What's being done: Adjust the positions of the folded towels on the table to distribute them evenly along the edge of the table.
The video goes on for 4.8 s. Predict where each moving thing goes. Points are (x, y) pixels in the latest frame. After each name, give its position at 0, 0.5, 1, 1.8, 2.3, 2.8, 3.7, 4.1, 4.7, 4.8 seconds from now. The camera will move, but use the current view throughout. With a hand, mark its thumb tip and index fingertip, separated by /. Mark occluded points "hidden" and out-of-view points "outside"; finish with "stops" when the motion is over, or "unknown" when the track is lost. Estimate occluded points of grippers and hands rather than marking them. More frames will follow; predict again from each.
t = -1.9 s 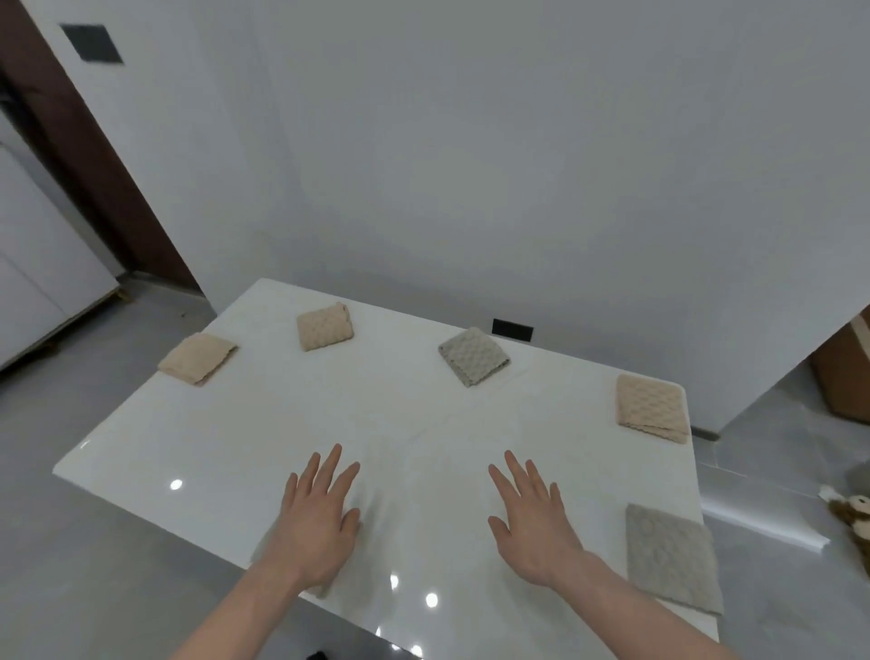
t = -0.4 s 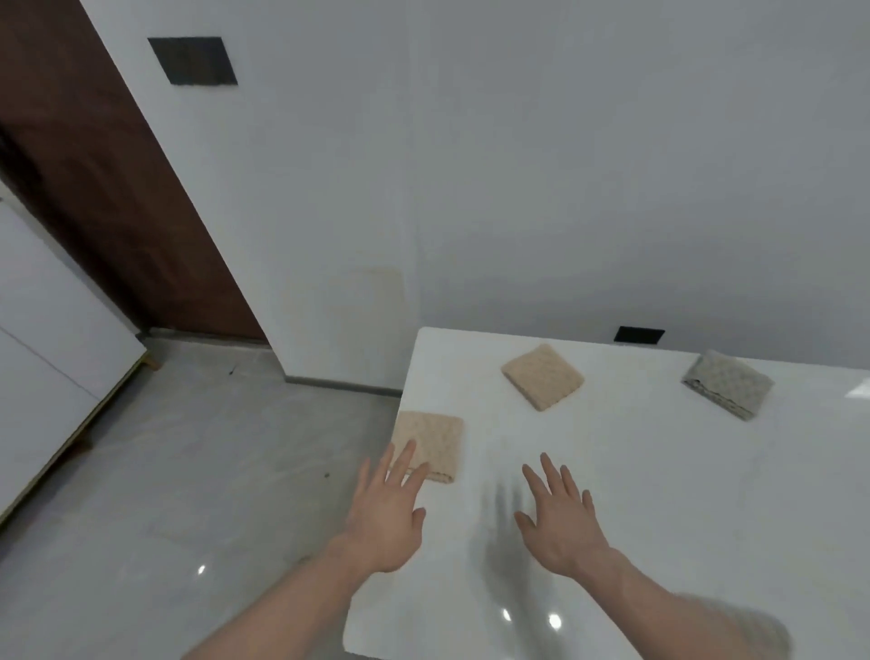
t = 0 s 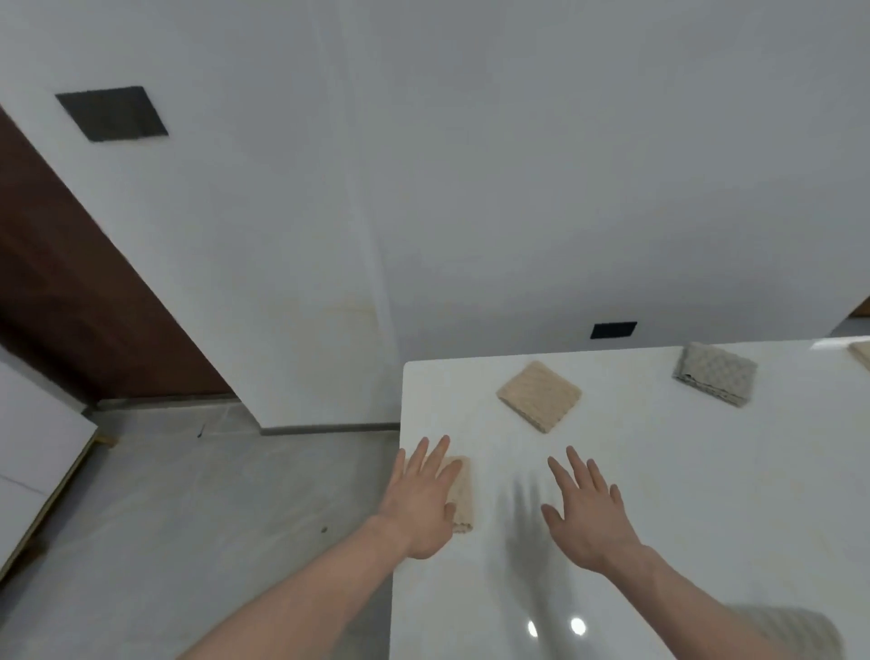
folded beige towel: (540, 396) (540, 396) (540, 396) (547, 391) (555, 384) (548, 379) (556, 377) stops
left hand: (448, 499)/(453, 453) (461, 402)/(475, 377) (478, 395)/(497, 376) (517, 389)/(536, 379) (522, 374)/(549, 370) (536, 401)/(545, 373) (545, 394)/(553, 363) (546, 392)/(552, 359) (541, 379)/(548, 358) (542, 380)/(547, 360)
right hand: (547, 499)/(555, 453) (522, 433)/(542, 405) (525, 423)/(549, 402) (541, 404)/(561, 392) (536, 391)/(559, 388) (552, 392)/(573, 378) (561, 393)/(579, 379) (569, 389)/(579, 369) (566, 400)/(577, 378) (564, 390)/(573, 372)

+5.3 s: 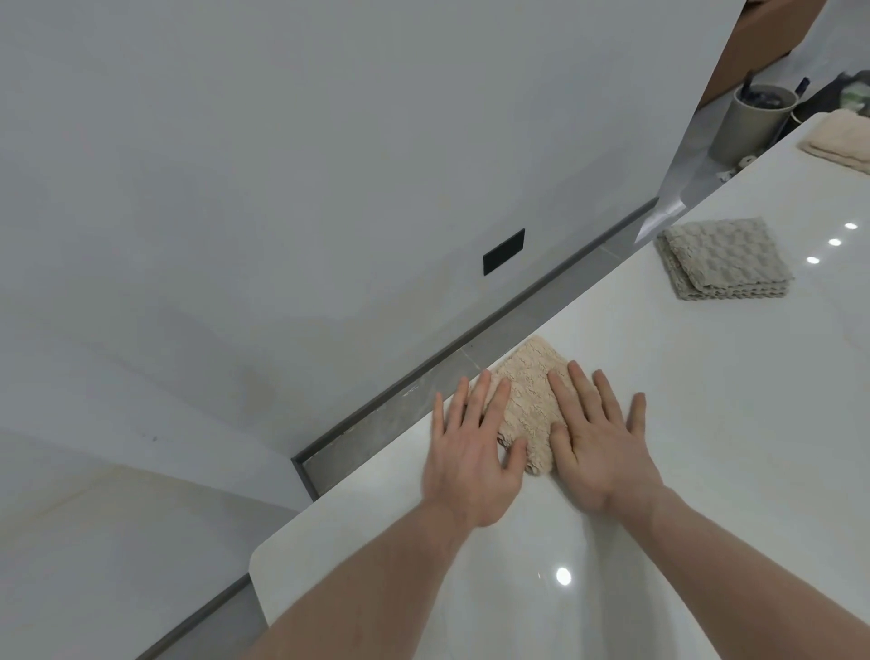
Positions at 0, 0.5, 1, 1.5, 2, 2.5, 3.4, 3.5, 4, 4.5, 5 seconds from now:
left hand: (519, 437)/(500, 382) (522, 436)/(501, 381) (520, 433)/(503, 379) outside outside unknown
right hand: (562, 421)/(560, 370) (569, 453)/(573, 402) (590, 517)/(585, 449) outside unknown

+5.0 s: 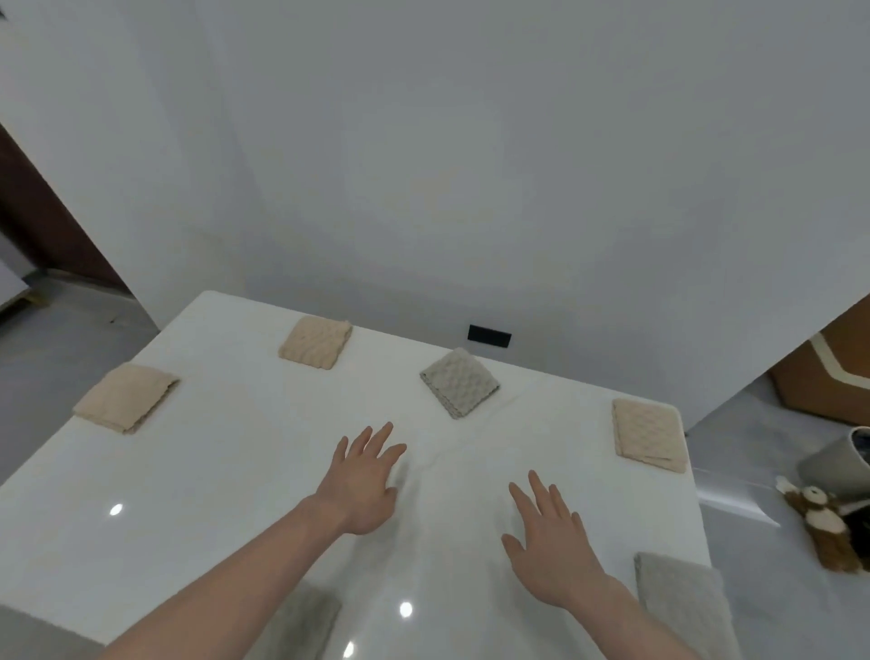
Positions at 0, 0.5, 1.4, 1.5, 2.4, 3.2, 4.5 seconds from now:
folded gray towel: (459, 382) (459, 382) (465, 377) (464, 378) (468, 370) stops
left hand: (391, 482)/(401, 437) (424, 403)/(438, 372) (436, 380)/(447, 356) (437, 379)/(447, 356) (444, 374)/(443, 346) (455, 382)/(445, 357) (454, 369)/(451, 345)
right hand: (508, 528)/(516, 478) (509, 442)/(514, 405) (450, 399)/(470, 386) (450, 405)/(470, 387) (470, 390)/(477, 364) (480, 377)/(478, 356) (470, 383)/(483, 359)

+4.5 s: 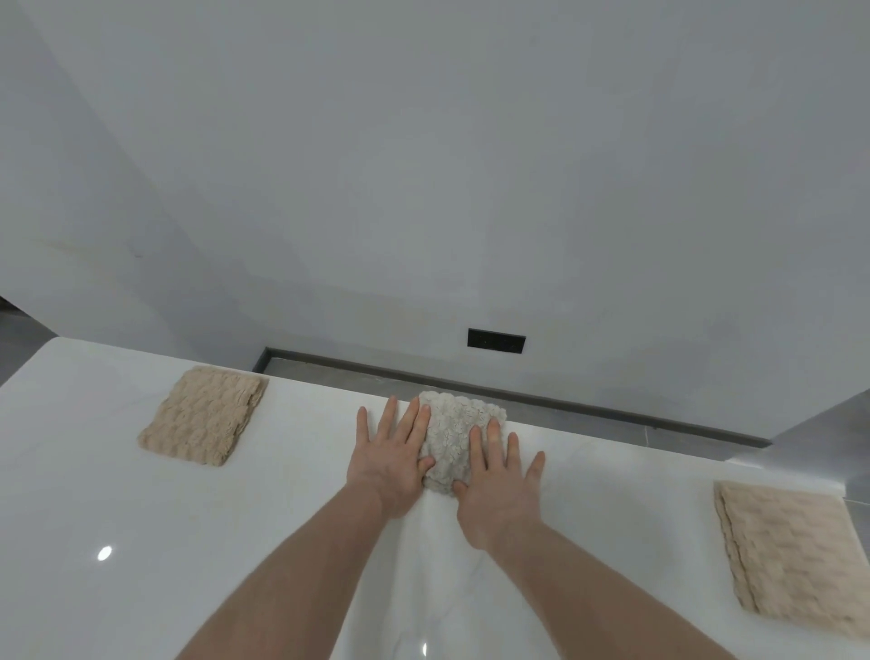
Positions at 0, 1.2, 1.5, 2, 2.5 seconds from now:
folded gray towel: (459, 441) (461, 471) (460, 453) stops
left hand: (430, 451)/(424, 405) (425, 508)/(434, 456) (426, 484)/(437, 437) (399, 646)/(425, 568) outside
right hand: (459, 474)/(479, 425) (473, 530)/(477, 479) (471, 491)/(474, 443) outside/(570, 597) outside

